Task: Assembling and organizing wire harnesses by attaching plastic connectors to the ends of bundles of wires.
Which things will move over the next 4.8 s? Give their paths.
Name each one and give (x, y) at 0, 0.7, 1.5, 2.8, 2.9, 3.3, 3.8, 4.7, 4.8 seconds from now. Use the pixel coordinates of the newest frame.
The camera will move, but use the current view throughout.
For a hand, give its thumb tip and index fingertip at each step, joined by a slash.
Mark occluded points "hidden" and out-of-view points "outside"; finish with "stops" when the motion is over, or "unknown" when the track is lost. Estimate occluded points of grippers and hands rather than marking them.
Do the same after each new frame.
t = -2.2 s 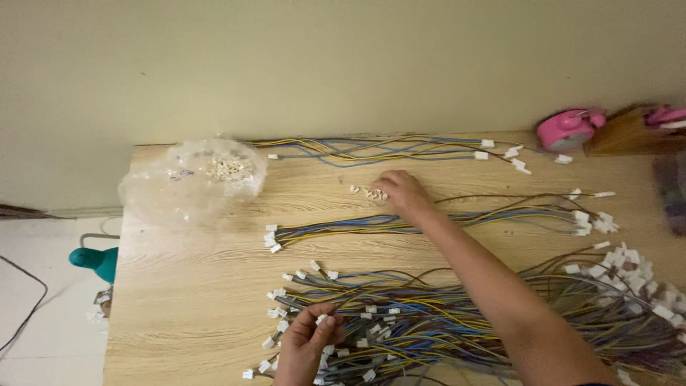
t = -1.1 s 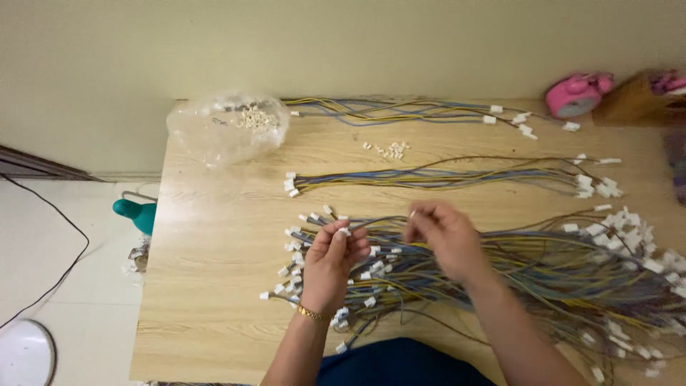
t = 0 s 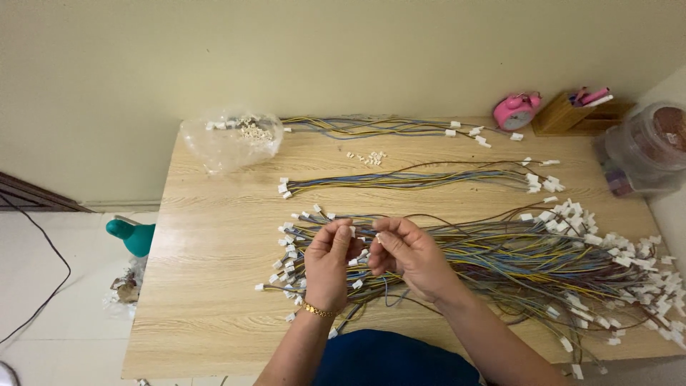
blue, yellow and brown wire harness: (439, 234) (441, 236) (437, 235) (430, 220) (430, 220) (430, 218) (401, 221) (386, 216) (385, 213)
left hand: (345, 229)/(351, 224) (347, 232)/(353, 225) (349, 232)/(353, 227) (355, 238)/(357, 234) (356, 238)/(357, 233) (356, 237)/(355, 231) (319, 231)/(323, 228) (311, 220)/(314, 220) (312, 215)/(314, 215)
right hand: (386, 236)/(374, 233) (380, 242)/(374, 232) (373, 249)/(369, 239) (373, 235)/(366, 236) (374, 235)/(367, 237) (369, 233)/(363, 234) (387, 187)/(388, 185) (388, 158)/(392, 160) (389, 163)/(387, 167)

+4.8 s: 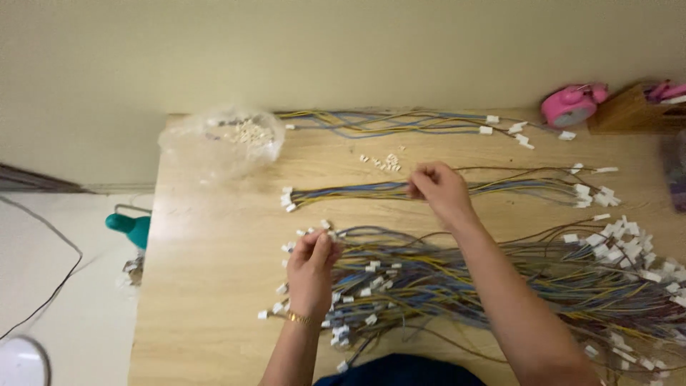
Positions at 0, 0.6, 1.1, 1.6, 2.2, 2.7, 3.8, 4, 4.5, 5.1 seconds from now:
blue, yellow and brown wire harness: (407, 236) (454, 267) (458, 273) (456, 273) (438, 264) (444, 260) (444, 199) (432, 192) (424, 187) (425, 189)
small white plastic clip: (413, 175) (373, 270) hidden hidden hidden hidden hidden hidden hidden hidden
left hand: (323, 237)/(325, 236) (348, 268)/(351, 261) (357, 267)/(356, 263) (357, 267)/(358, 259) (350, 266)/(353, 262) (346, 262)/(345, 256) (286, 202)/(285, 201) (286, 208)/(276, 199) (288, 215)/(275, 203) (299, 221)/(283, 209)
right hand: (413, 174)/(411, 178) (382, 269)/(372, 269) (377, 269)/(366, 265) (379, 267)/(369, 271) (369, 270)/(362, 271) (372, 277)/(375, 265) (608, 183)/(622, 172) (553, 183)/(565, 170) (457, 220)/(464, 198) (445, 239)/(452, 219)

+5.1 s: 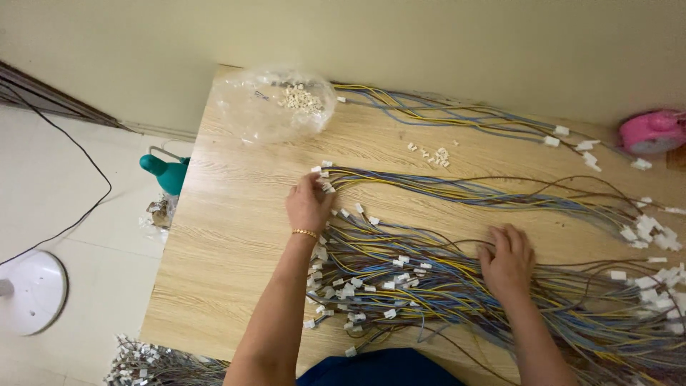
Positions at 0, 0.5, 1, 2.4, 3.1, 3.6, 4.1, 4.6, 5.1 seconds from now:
blue, yellow and brown wire harness: hidden hidden hidden hidden hidden (540, 381) outside (496, 360) (465, 329)
left hand: (332, 195)/(319, 178) (333, 193)/(318, 172) (335, 190)/(329, 170) (387, 272)/(390, 257) (400, 284)/(392, 278) outside outside (383, 335)/(382, 323) (363, 298)/(361, 285)
right hand: (480, 247)/(492, 229) (477, 246)/(491, 226) (465, 247)/(471, 233) (453, 292)/(455, 278) (434, 319)/(445, 295) (568, 349)/(559, 331) outside outside (589, 377)/(591, 364)

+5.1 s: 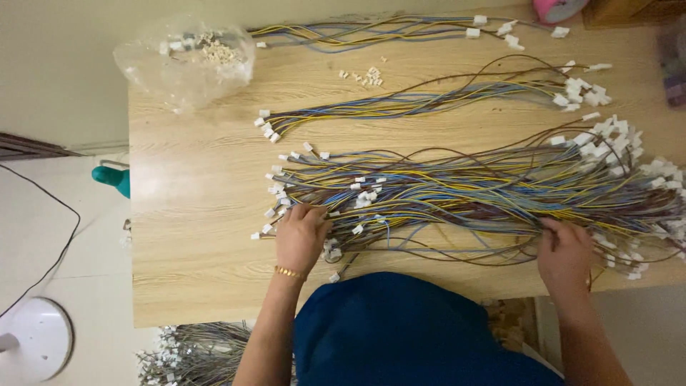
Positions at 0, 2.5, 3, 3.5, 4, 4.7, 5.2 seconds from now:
blue, yellow and brown wire harness: (429, 223) (348, 238) (347, 233) (339, 247) (349, 250) (384, 227) (372, 214)
left hand: (329, 221)/(324, 210) (140, 236)/(154, 247) (129, 259)/(148, 256) (134, 268)/(148, 262) (188, 243)/(183, 245) (269, 182)/(267, 177) (305, 234)/(297, 232)
right hand: (546, 232)/(546, 222) (534, 214)/(533, 209) (510, 234)/(506, 223) (489, 250)/(489, 239) (450, 227)/(452, 223) (434, 244)/(440, 238) (421, 199)/(438, 158)

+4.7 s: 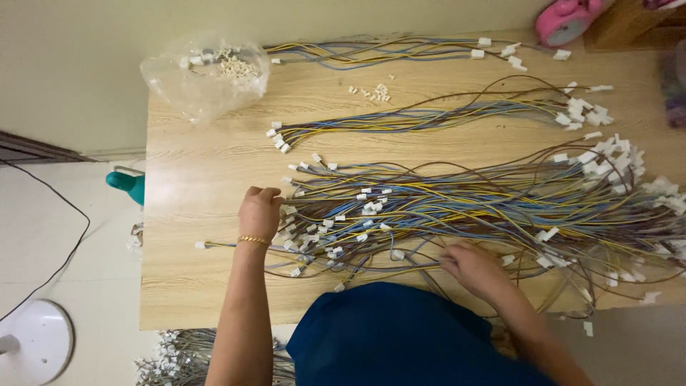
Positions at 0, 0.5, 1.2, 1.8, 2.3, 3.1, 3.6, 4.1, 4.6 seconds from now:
blue, yellow and brown wire harness: (391, 247) (383, 239) (368, 210) (417, 212) (394, 199) (429, 180) (458, 196) (466, 199) (471, 202)
small white plastic clip: hidden hidden hidden hidden hidden (391, 176) (389, 199) (402, 205) (410, 196)
left hand: (279, 198)/(277, 192) (317, 256)/(310, 254) (86, 274)/(110, 272) (316, 216)/(320, 207) (311, 204)/(314, 194) (338, 187)/(343, 178) (349, 192)/(354, 183) (364, 203)/(368, 189) (365, 202)/(368, 195)
right hand: (441, 266)/(446, 260) (430, 222)/(448, 182) (656, 137)/(658, 132) (453, 106)/(456, 101) (397, 91)/(398, 88) (400, 173)/(391, 168) (395, 203)/(385, 194) (406, 209)/(403, 205) (407, 205)/(403, 194)

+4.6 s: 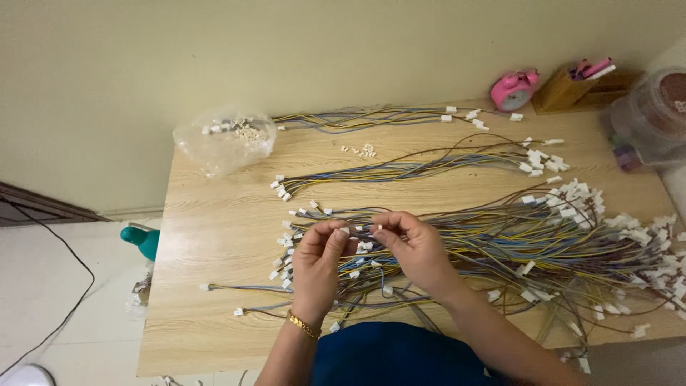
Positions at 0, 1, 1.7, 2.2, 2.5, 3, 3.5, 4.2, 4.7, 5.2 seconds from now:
blue, yellow and brown wire harness: (429, 231) (431, 228) (431, 218) (428, 219) (424, 216) (385, 201) (382, 195) (382, 192) (410, 222) (419, 220)
small white plastic clip: hidden hidden hidden hidden hidden hidden (373, 163) (365, 195) (354, 236) (359, 235)
left hand: (341, 233)/(344, 228) (351, 231)/(353, 227) (355, 236)/(360, 229) (355, 239)/(359, 232) (354, 243)/(357, 235) (314, 238)/(318, 234) (306, 244)/(309, 241) (316, 226)/(318, 221) (346, 234)/(345, 226) (337, 233)/(343, 226)
right hand: (377, 235)/(374, 226) (380, 235)/(375, 230) (374, 236)/(367, 227) (375, 241)/(368, 233) (369, 241)/(361, 235) (383, 199)/(387, 209) (369, 168)/(375, 163) (373, 189)/(366, 190) (358, 241)/(349, 234) (366, 241)/(357, 235)

